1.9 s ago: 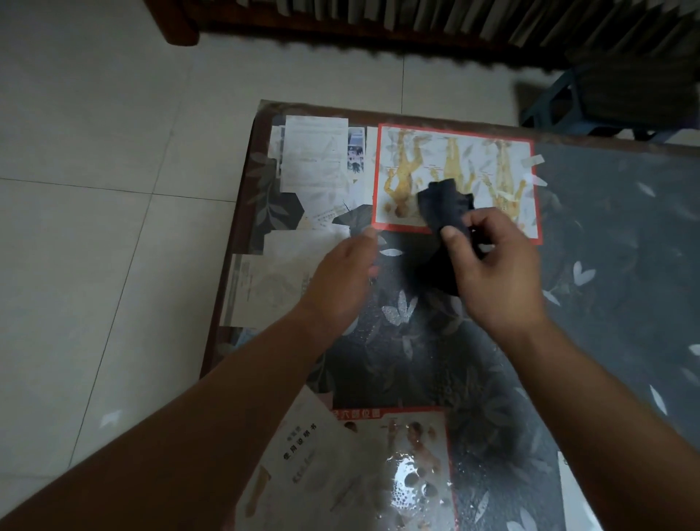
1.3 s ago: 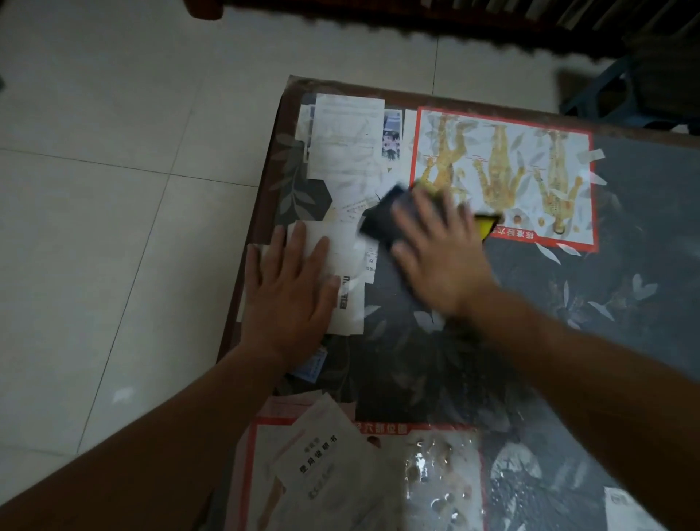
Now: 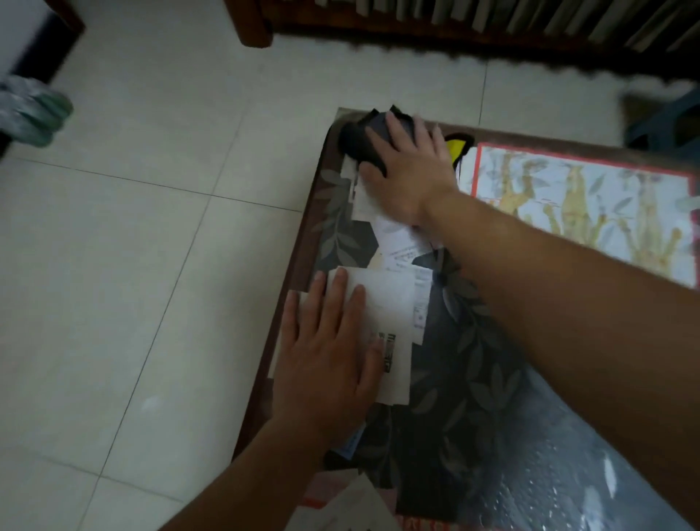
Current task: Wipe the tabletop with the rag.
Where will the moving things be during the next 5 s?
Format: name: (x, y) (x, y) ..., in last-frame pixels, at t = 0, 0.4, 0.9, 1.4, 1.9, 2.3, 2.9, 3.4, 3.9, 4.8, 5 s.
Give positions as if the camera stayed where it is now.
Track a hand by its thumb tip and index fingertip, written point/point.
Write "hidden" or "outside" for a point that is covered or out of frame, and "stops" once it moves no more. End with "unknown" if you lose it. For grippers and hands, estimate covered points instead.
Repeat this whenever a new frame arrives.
dark gray and yellow rag: (396, 142) (505, 196) (529, 429) outside outside outside (670, 498) outside outside outside outside
left hand: (378, 338)/(357, 285) (376, 336)/(357, 287) (374, 351)/(358, 323) outside/(356, 518) outside/(354, 526) outside/(395, 519) outside/(407, 476) outside/(488, 433) outside/(443, 478) outside outside
right hand: (365, 161)/(371, 125) (471, 206)/(483, 167) (493, 472)/(489, 399) outside outside outside (636, 524)/(635, 449) outside outside outside outside

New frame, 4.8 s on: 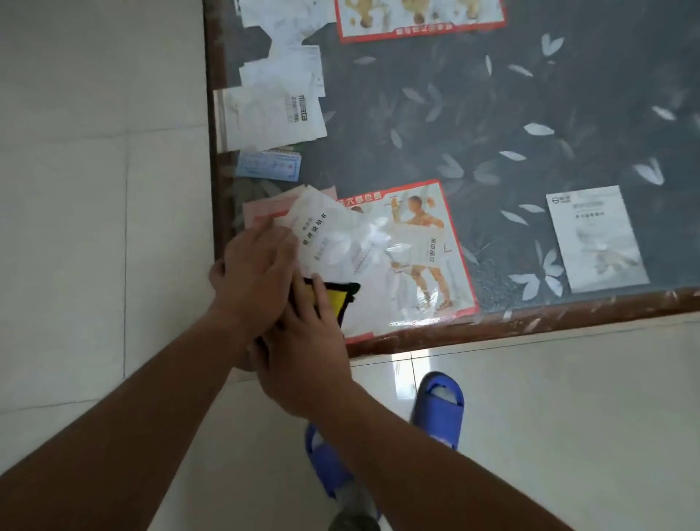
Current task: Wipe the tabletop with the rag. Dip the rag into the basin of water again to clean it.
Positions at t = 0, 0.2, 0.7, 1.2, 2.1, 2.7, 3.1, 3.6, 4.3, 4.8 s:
dark gray and yellow rag: (312, 304) (376, 283) (486, 263) (582, 128) (652, 249) outside outside outside outside outside
left hand: (286, 230)/(293, 231) (306, 234)/(292, 233) (434, 255)/(406, 218) (473, 241)/(437, 206) (591, 261)/(551, 236) outside/(698, 253) outside outside outside outside
right hand: (249, 336)/(249, 285) (356, 316)/(358, 272) (469, 290)/(466, 249) (551, 148)/(556, 111) (630, 272)/(628, 233) outside outside outside outside outside

